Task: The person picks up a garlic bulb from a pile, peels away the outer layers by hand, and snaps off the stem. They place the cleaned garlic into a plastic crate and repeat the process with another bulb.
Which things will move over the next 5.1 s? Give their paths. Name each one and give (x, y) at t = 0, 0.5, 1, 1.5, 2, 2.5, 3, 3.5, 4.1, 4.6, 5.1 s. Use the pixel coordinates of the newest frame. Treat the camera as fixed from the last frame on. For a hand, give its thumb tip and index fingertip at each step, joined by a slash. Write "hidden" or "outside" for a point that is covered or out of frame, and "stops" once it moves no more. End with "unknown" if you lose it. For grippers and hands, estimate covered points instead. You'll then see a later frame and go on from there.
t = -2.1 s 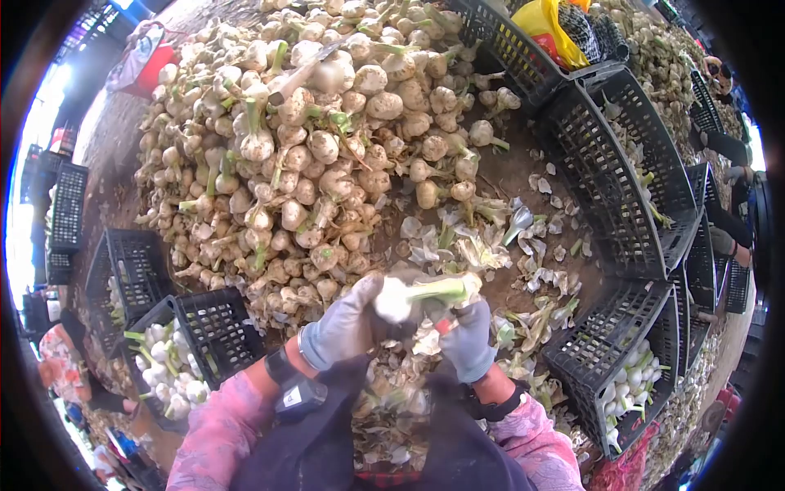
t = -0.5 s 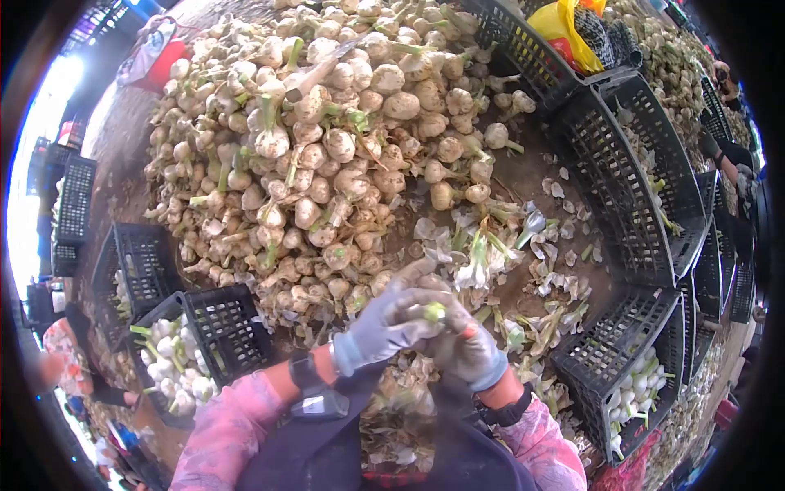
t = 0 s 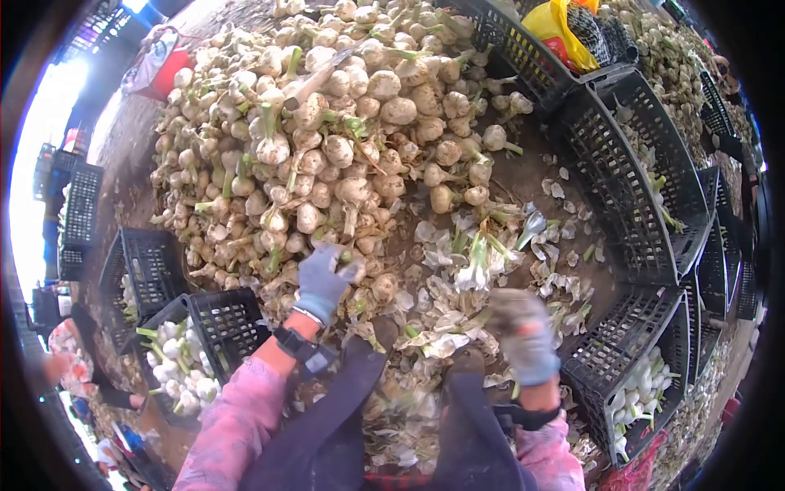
garlic bulb with green stem: (348, 265) (407, 303) (409, 308) (413, 351) (440, 306) (442, 316) (452, 338) (519, 297) hidden hidden hidden
garlic bulb with green stem: (351, 190) (351, 190) (351, 190) (351, 190) (351, 190) (351, 190) (351, 190) (351, 190) (383, 241) (423, 296) (427, 297)
left hand: (356, 263)/(346, 253) (423, 332)/(417, 275) (426, 334)/(416, 272) (406, 342)/(434, 324) (416, 325)/(419, 298) (442, 344)/(448, 297) (427, 343)/(437, 335) (387, 330)/(389, 320) (404, 248)/(379, 223) (438, 320)/(426, 268) (448, 325)/(428, 263)
right hand: (516, 309)/(501, 296) (441, 302)/(433, 280) (434, 309)/(429, 298) (432, 308)/(433, 271) (482, 298)/(467, 287) (491, 300)/(474, 293) (470, 330)/(456, 324) (564, 288)/(543, 289) (440, 305)/(419, 294) (448, 295)/(441, 287) (450, 304)/(443, 293)

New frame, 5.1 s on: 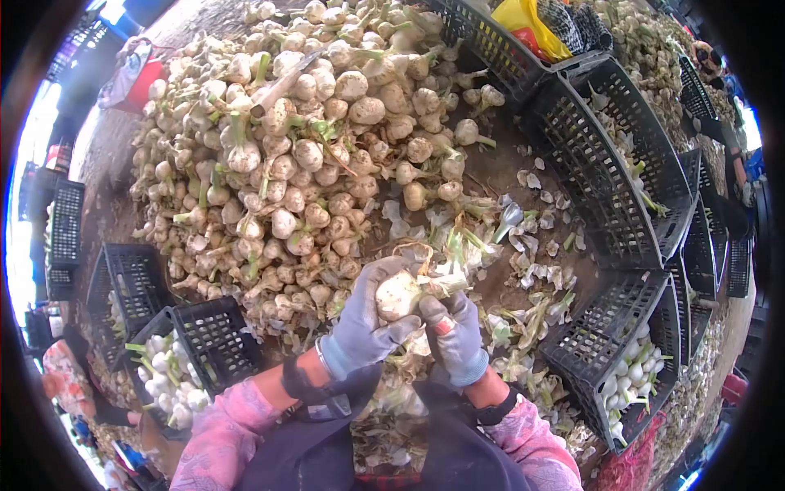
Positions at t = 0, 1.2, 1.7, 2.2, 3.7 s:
garlic bulb with green stem: (399, 296) (419, 304) (423, 300) (446, 303) hidden
left hand: (420, 323)/(398, 262) (403, 356)/(405, 335) (401, 332)/(410, 311) (342, 290)/(343, 286) (365, 322)/(336, 266)
right hand: (423, 302)/(416, 291) (463, 309)/(447, 295) (433, 340)/(429, 306) (507, 291)/(476, 285) (398, 297)/(398, 274)

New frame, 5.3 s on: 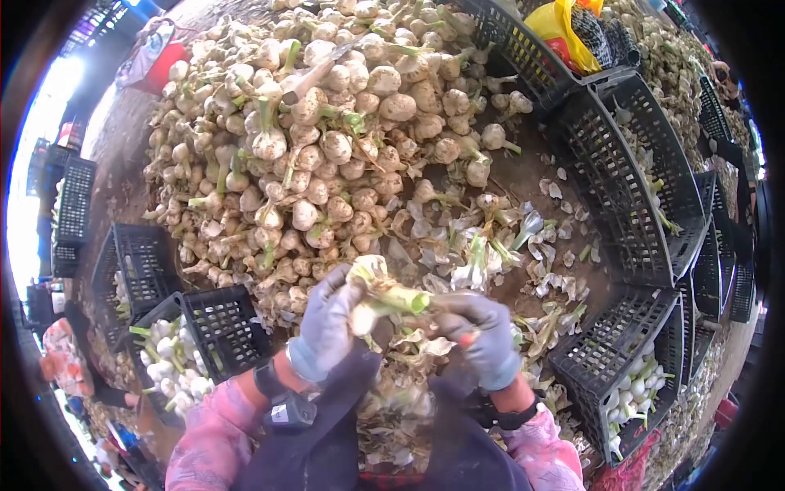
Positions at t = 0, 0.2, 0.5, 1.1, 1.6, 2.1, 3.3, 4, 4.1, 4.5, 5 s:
garlic bulb with thick green stem: (369, 312) (363, 318) (380, 322) (389, 314) (394, 324) (432, 309) (464, 311) (463, 334) (462, 334) (475, 322) (464, 293)
left hand: (358, 284)/(375, 272) (373, 292)/(386, 278) (374, 288)/(404, 285) (373, 282)/(388, 272) (372, 273)/(388, 262) (413, 375)/(410, 355) (430, 393)/(432, 379) (443, 358)/(435, 336) (439, 355)/(434, 342) (443, 340)/(436, 310) (437, 419)/(444, 406)
right hand: (441, 327)/(433, 309) (476, 278)/(485, 254) (409, 335)/(422, 281) (408, 316)/(410, 299) (408, 332)/(412, 297) (469, 290)/(453, 278) (489, 297)/(472, 296) (481, 289)/(435, 286) (481, 290)/(436, 288) (500, 271)/(471, 293) (494, 258)/(464, 265)

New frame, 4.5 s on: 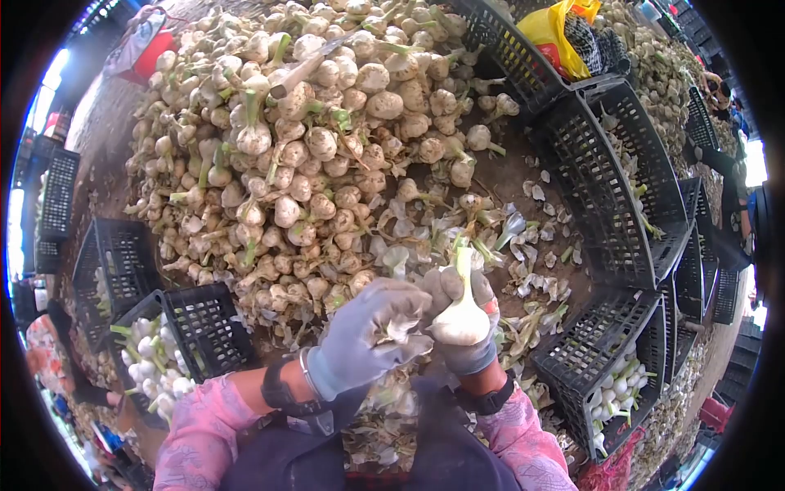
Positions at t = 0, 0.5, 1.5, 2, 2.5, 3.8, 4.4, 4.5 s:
garlic bulb with thick green stem: (461, 322) (449, 293) (109, 359) hidden hidden hidden hidden hidden
garlic bulb with short stem: hidden hidden hidden hidden (378, 289) (385, 352) (403, 328) (415, 327)
left hand: (430, 340)/(424, 310) (424, 418)/(430, 406) (113, 354)/(94, 345) (145, 323)/(121, 294) (393, 312)/(379, 264) (379, 366)/(409, 327) (386, 318)/(392, 305) (390, 351)/(404, 335)
right hand: (486, 271)/(457, 293) (480, 259)/(450, 265) (467, 346)/(465, 320) (363, 307)/(352, 279) (415, 317)/(394, 277) (395, 313)/(381, 274) (421, 298)/(413, 305) (427, 297)/(415, 303)

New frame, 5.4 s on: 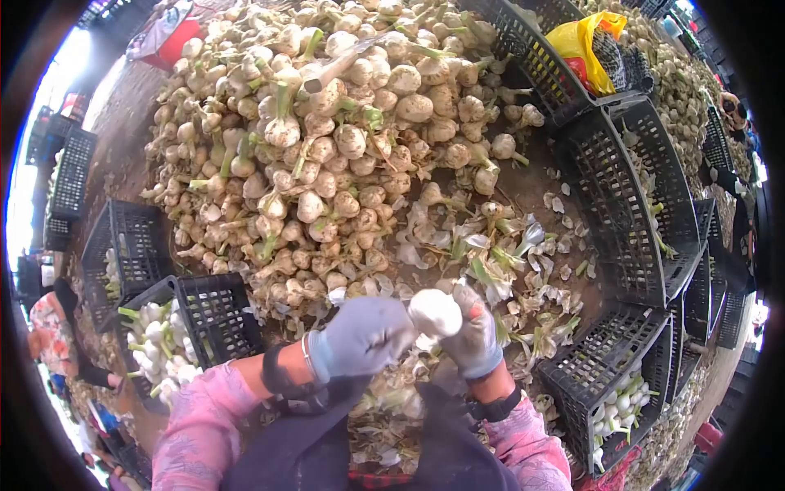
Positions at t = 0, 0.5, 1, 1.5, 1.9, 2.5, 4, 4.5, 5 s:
garlic bulb with short stem: (434, 312) (239, 302) hidden hidden hidden hidden hidden hidden hidden
garlic bulb with thin stem: hidden hidden (396, 267) (380, 300) (375, 300) (381, 297) (370, 327) (344, 300) (323, 274)
left hand: (413, 358)/(412, 343) (236, 292)/(237, 271) (307, 312)/(296, 282) (394, 321)/(386, 265) (395, 323)/(378, 264) (372, 293)/(389, 278) (354, 338)/(389, 304) (324, 291)/(366, 276) (310, 253)/(344, 231)
right hand: (451, 297)/(440, 288) (375, 289)/(364, 264) (414, 273)/(406, 252) (401, 291)/(382, 293) (396, 307)/(388, 311) (406, 300)/(409, 283) (478, 279)/(489, 257) (403, 323)/(402, 311) (364, 372)/(358, 355)

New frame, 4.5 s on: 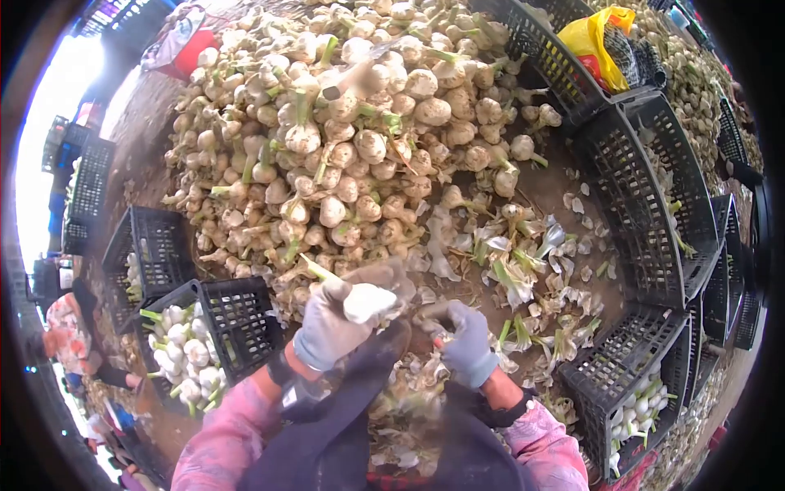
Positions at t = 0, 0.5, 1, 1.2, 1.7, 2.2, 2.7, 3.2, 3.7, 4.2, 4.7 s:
garlic bulb with thin stem: (367, 303) (346, 277) (669, 393) hidden hidden hidden hidden hidden hidden hidden hidden
large garlic bulb with green stem: (332, 211) (332, 211) (331, 211) (336, 210) (426, 300) (410, 300) (414, 313) (430, 344) (461, 304) (501, 285) (356, 312)
left hand: (347, 294)/(388, 279) (333, 257)/(366, 235) (344, 219)/(318, 206) (354, 213)/(321, 208) (434, 321)/(425, 263) (422, 303)/(415, 272) (419, 321)/(444, 303) (423, 307)/(441, 301) (434, 346)/(446, 304) (396, 346)/(407, 336) (373, 324)/(367, 280)
right hand: (425, 326)/(424, 313) (385, 374)/(380, 357) (664, 369)/(667, 359) (583, 334)/(563, 337) (459, 299)/(441, 286) (442, 319)/(441, 307) (461, 292)/(464, 268) (481, 340)/(455, 326) (485, 335)/(479, 309) (549, 279)/(527, 273) (439, 324)/(413, 282)

